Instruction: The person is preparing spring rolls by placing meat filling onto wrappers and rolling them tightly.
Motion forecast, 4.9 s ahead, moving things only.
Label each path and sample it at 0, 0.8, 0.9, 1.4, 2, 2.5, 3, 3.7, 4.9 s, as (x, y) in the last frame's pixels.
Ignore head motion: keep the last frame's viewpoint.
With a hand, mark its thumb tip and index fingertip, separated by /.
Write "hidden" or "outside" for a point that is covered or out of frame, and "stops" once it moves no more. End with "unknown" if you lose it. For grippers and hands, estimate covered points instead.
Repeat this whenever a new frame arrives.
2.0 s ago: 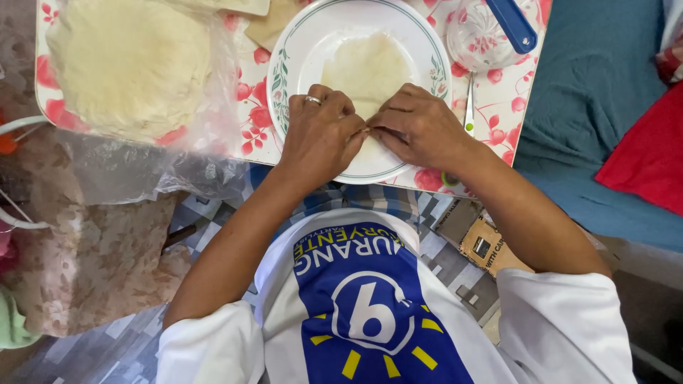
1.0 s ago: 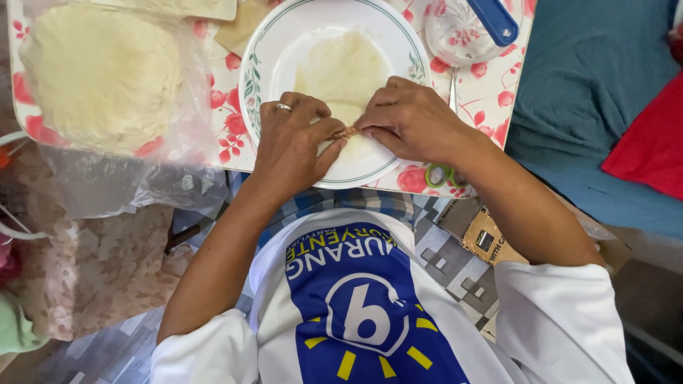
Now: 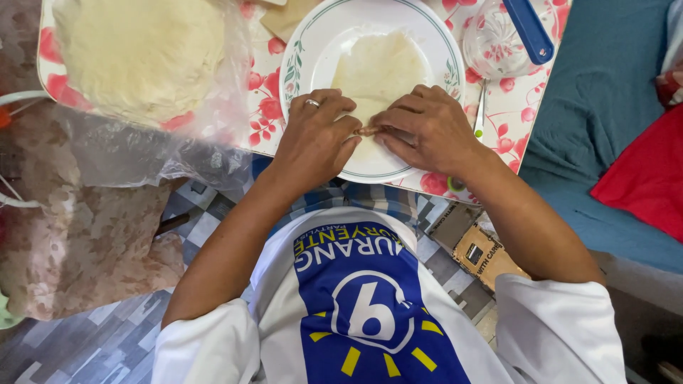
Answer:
strip of meat filling: (367, 131) (373, 130) (374, 130) (375, 131) (380, 130) (381, 129) (376, 130) (379, 131) hidden
left hand: (355, 138)/(356, 130) (365, 132)/(366, 129) (366, 132)/(367, 129) (365, 134)/(366, 130) (368, 152)/(367, 125) (365, 149)/(369, 121) (363, 156)/(371, 110) (366, 155)/(375, 132) (361, 128)/(365, 101)
right hand: (376, 131)/(374, 124) (381, 132)/(378, 129) (382, 131)/(379, 127) (388, 135)/(381, 130) (436, 115)/(424, 105) (406, 148)/(405, 123) (395, 153)/(390, 137) (400, 142)/(391, 127) (390, 137)/(389, 134)

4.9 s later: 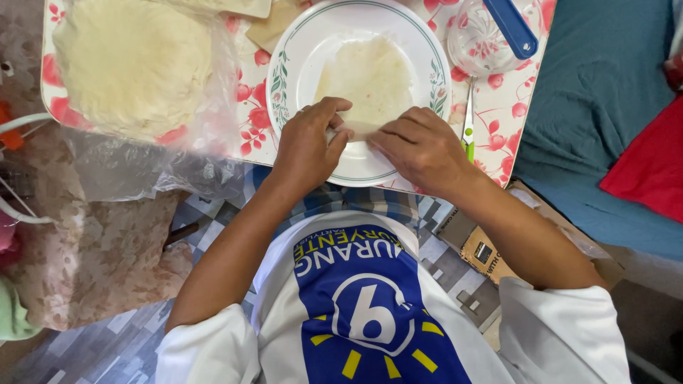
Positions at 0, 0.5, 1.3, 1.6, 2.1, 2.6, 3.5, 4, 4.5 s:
left hand: (346, 132)/(348, 105) (355, 136)/(356, 126) (351, 137)/(351, 129) (347, 135)/(345, 133) (345, 134)/(345, 133) (344, 144)/(346, 132) (343, 144)/(349, 131) (320, 144)/(325, 125) (358, 144)/(359, 121)
right hand: (374, 139)/(372, 137) (369, 133)/(366, 128) (365, 134)/(364, 128) (359, 134)/(356, 127) (361, 137)/(357, 133) (370, 138)/(362, 127) (375, 136)/(370, 123) (365, 136)/(358, 126) (413, 99)/(407, 64)

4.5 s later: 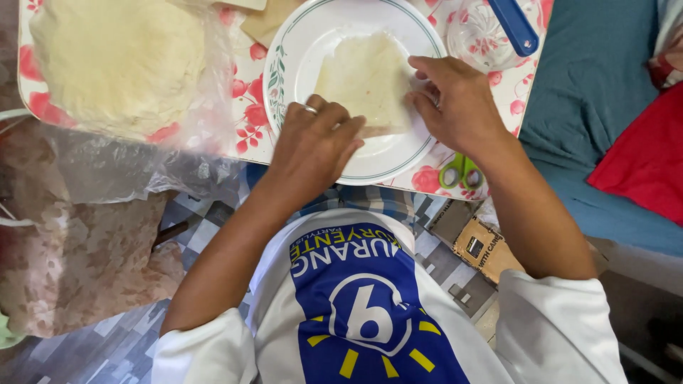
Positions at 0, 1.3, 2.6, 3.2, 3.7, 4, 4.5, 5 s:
thin spring roll wrapper: (365, 85) (359, 82) (362, 85) (351, 86) stops
left hand: (360, 142)/(362, 118) (370, 135)/(366, 129) (365, 139)/(365, 130) (365, 138)/(368, 129) (366, 137)/(365, 131) stops
right hand: (415, 96)/(410, 60) (386, 105)/(395, 58) (386, 93)/(391, 50) (365, 81)/(357, 40) (393, 90)/(387, 82) (369, 104)/(388, 49) (378, 94)/(381, 67) (392, 67)/(387, 57)

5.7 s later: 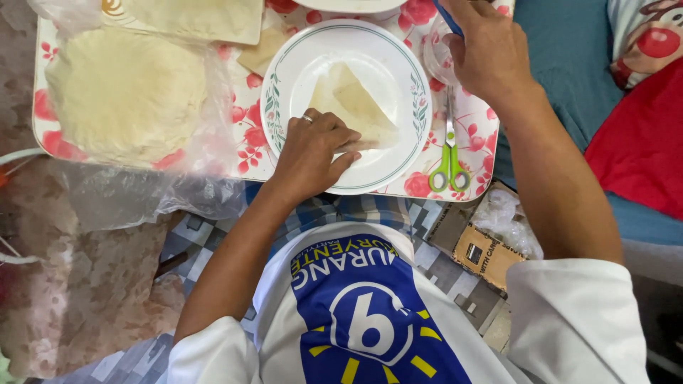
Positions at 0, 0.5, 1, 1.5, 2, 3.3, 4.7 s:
thin spring roll wrapper: (350, 109) (349, 109) (347, 108) (348, 106) (348, 108) (357, 111) (343, 96)
pan with blue handle: (448, 17) (527, 17) (438, 13) (460, 19) (432, 23) (449, 38) (449, 38)
left hand: (356, 154)/(357, 138) (354, 156)/(356, 138) (352, 151)/(353, 127) (351, 144)/(349, 118) (348, 153)/(346, 126) (355, 75)/(366, 72) (362, 136)/(363, 125)
right hand: (454, 33)/outside (492, 18)/(484, 14) (447, 26)/outside (456, 24)/outside (424, 36)/(433, 5) (365, 117)/(374, 89) (360, 87)/(363, 89)

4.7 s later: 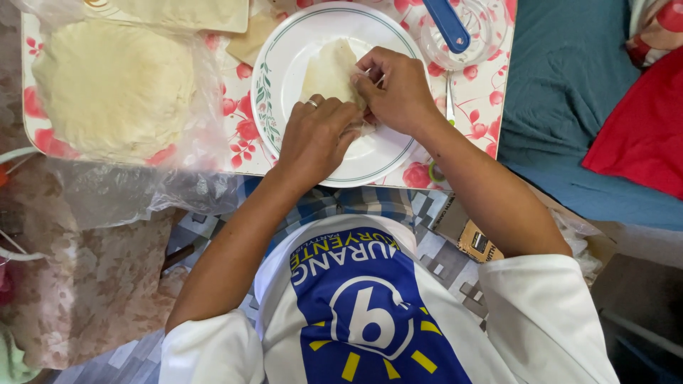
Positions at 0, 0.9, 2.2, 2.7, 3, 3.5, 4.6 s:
pan with blue handle: (446, 22) (446, 22) outside outside outside outside (479, 18)
left hand: (358, 129)/(358, 118) (357, 130)/(365, 128) (357, 141)/(366, 116) (338, 146)/(341, 119) (329, 148)/(328, 121) (319, 146)/(315, 118) (314, 145)/(315, 136)
right hand: (354, 78)/(357, 79) (382, 124)/(374, 110) (440, 61)/(433, 11) (456, 15)/outside outside (450, 4)/outside (358, 141)/(352, 127)

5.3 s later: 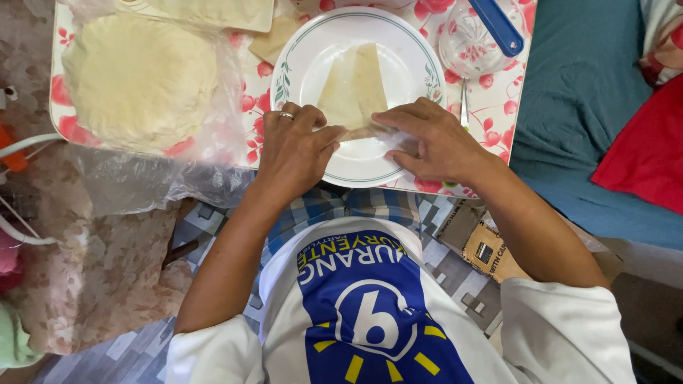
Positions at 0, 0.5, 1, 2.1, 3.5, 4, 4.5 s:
thin spring roll wrapper: (352, 93) (350, 93) (347, 91) (355, 91) (361, 94) (361, 96) (367, 94)
left hand: (333, 142)/(340, 134) (331, 141)/(332, 138) (329, 140)/(328, 140) (337, 132)/(341, 138) (331, 130)/(339, 103) (355, 157)/(359, 132) (354, 157)/(360, 129)
right hand: (390, 150)/(374, 121) (359, 144)/(355, 126) (350, 138)/(348, 130) (357, 140)/(351, 133) (364, 116)/(364, 79) (364, 114)/(364, 80) (377, 102)/(373, 78)

